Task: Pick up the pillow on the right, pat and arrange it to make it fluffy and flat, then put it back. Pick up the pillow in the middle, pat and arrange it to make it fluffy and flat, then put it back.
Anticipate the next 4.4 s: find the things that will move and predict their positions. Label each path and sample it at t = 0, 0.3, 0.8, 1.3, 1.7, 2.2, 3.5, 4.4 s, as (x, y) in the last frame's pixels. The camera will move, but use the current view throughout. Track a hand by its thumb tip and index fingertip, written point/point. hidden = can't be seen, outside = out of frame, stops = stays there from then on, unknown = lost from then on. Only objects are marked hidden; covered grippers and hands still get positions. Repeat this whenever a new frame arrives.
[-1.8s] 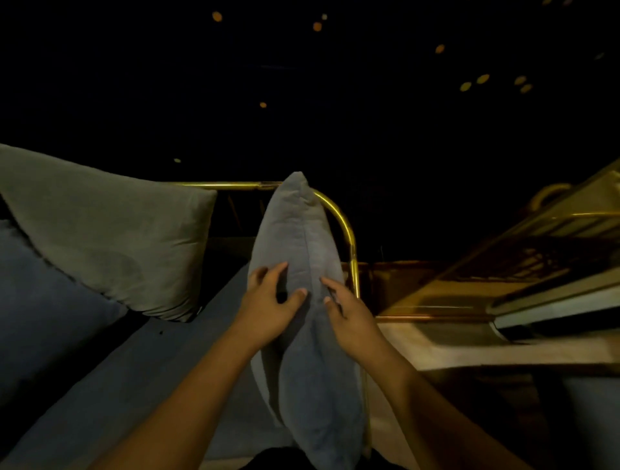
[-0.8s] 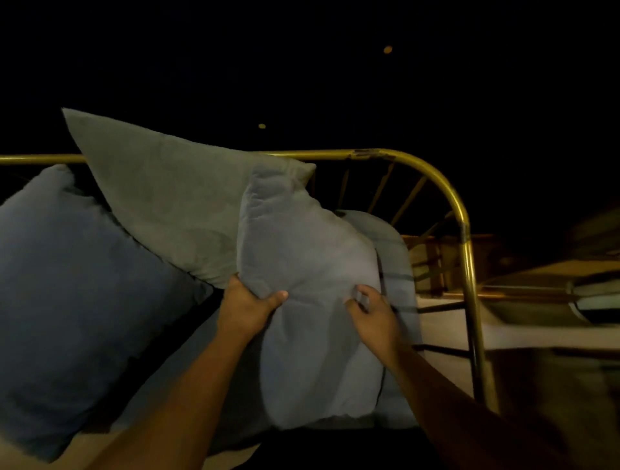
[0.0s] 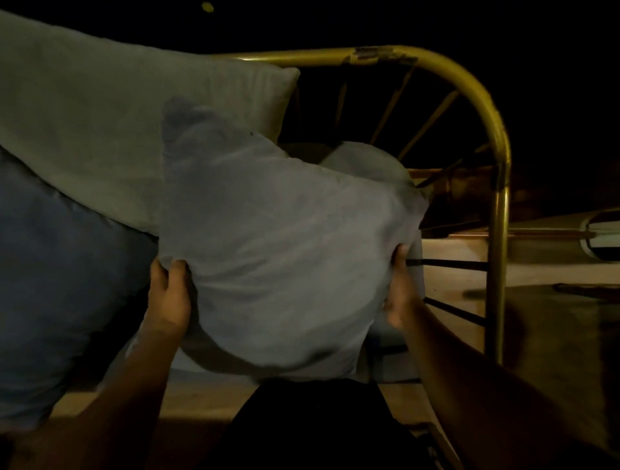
gray-blue velvet pillow: (281, 257) (287, 272) (54, 292) outside outside outside outside outside
sage green pillow: (107, 121) (107, 121) (107, 121) (107, 121) (107, 121) (107, 121) (83, 131) (132, 148)
left hand: (177, 254)/(164, 245) (155, 278)/(152, 277) outside outside outside outside outside outside
right hand: (399, 243)/(377, 253) (402, 271)/(413, 256) (120, 300)/(176, 225) outside outside outside (195, 152)/(262, 105) (330, 65)/(441, 51)

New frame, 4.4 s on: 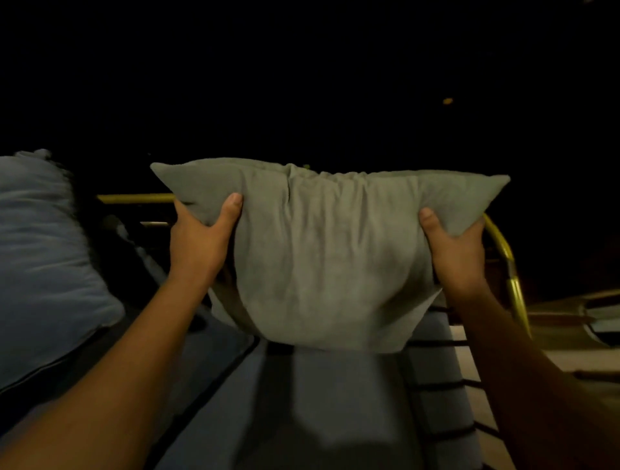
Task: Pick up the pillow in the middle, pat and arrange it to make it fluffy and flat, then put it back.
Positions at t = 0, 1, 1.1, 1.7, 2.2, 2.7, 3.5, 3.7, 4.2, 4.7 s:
gray-blue velvet pillow: (41, 266) (41, 266) (41, 266) (41, 266) (41, 266) (41, 266) outside outside (219, 221) (371, 157)
sage green pillow: (329, 252) (396, 385) (397, 379) (382, 382) stops
left hand: (238, 197)/(195, 178) (346, 304)/(307, 295) (359, 313)/(331, 288) (351, 349)/(333, 320) (95, 326)/(96, 286) outside outside outside (18, 299)/outside (325, 248)/(285, 217)
right hand: (423, 212)/(469, 201) (434, 311)/(449, 307) (429, 314)/(450, 307) (381, 333)/(398, 312) (151, 305)/(162, 281) outside outside/(61, 261) outside/(56, 242) (239, 230)/(304, 165) (449, 235)/(498, 186)

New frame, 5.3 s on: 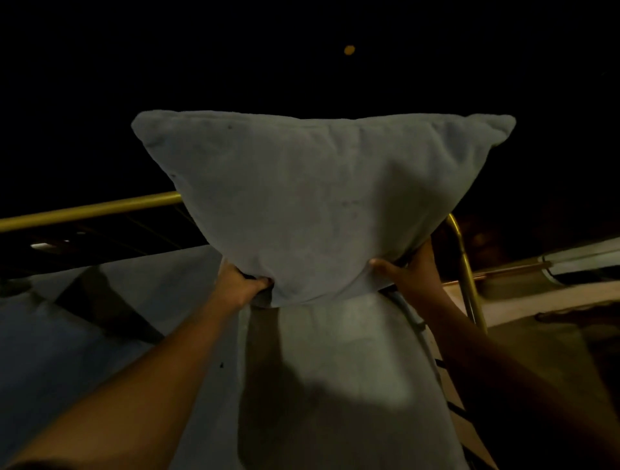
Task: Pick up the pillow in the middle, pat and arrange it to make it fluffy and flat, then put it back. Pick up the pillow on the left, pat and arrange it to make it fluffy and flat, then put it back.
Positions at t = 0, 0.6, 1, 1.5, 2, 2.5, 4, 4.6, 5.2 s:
gray-blue velvet pillow: (325, 199) (264, 186) stops
blue velvet pillow: (63, 363) (63, 363) (63, 363) (143, 370) (124, 384) (78, 388) (312, 378) (257, 421) (257, 421)
left hand: (275, 280)/(258, 259) (223, 362)/(210, 330) outside outside outside outside (167, 372)/(148, 312) outside outside
right hand: (368, 260)/(413, 224) (270, 331)/(293, 297) outside/(18, 387) outside outside outside (267, 371)/(307, 327) outside outside

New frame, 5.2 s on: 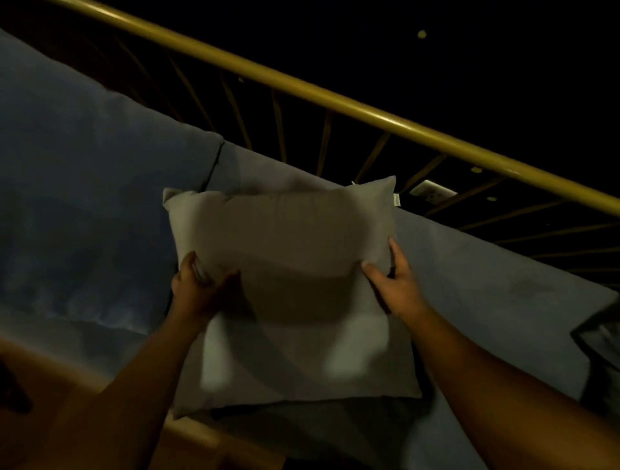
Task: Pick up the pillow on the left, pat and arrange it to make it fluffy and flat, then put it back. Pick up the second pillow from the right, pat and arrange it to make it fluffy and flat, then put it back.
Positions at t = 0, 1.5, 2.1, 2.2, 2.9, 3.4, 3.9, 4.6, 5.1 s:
blue velvet pillow: outside outside outside outside outside outside outside (529, 136) (440, 180)
pale green pillow with tag: (291, 296) (373, 382) (367, 395) stops
left hand: (237, 274)/(201, 257) (329, 359)/(287, 297) outside outside outside outside outside (526, 201)/(424, 39) (387, 209)/(347, 141)
right hand: (360, 261)/(388, 237) (434, 400)/(482, 382) outside outside outside outside outside outside (553, 283)/outside

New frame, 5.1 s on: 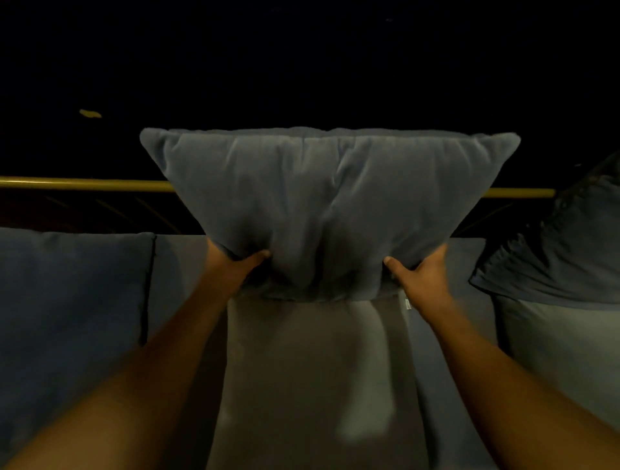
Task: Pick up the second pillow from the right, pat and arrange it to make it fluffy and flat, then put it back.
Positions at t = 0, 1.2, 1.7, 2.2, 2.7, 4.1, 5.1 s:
dark blue velvet pillow: (63, 310) (63, 310) (63, 310) (12, 320) (9, 322) (216, 405) (143, 391)
left hand: (268, 249)/(227, 216) (248, 352)/(227, 313) outside outside outside (112, 371)/(46, 291) outside
right hand: (384, 256)/(429, 226) (292, 323)/(291, 286) outside/(19, 347) (36, 305)/(71, 289) (80, 277)/(127, 286) (321, 433)/(432, 370) outside

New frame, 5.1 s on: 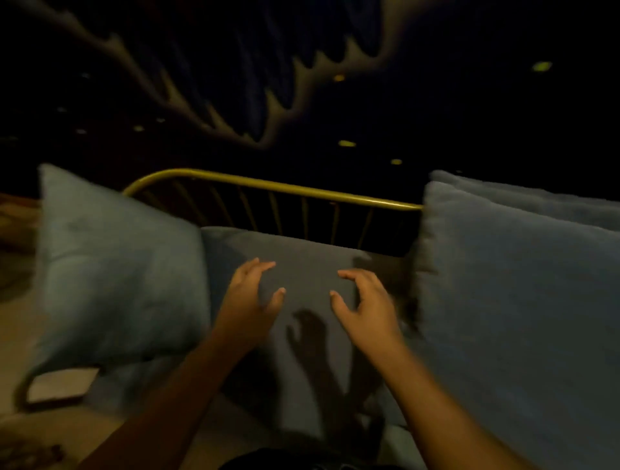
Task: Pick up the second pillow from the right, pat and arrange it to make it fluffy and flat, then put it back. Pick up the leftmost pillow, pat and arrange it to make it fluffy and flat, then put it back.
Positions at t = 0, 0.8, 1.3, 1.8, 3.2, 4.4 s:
dark blue velvet pillow: (528, 325) hidden hidden hidden hidden (553, 338)
light teal pillow: (116, 271) (91, 251) (118, 256) (122, 257) (157, 317) (157, 317)
left hand: (285, 289)/(272, 266) (97, 262)/(55, 266) (79, 280)/(49, 281) (73, 271)/(55, 269) (165, 307)/(151, 293) (471, 320)/(440, 279)
right hand: (330, 293)/(337, 275) (169, 268)/(181, 267) (197, 241)/(211, 264) (206, 250)/(212, 265) (221, 306)/(254, 286) outside

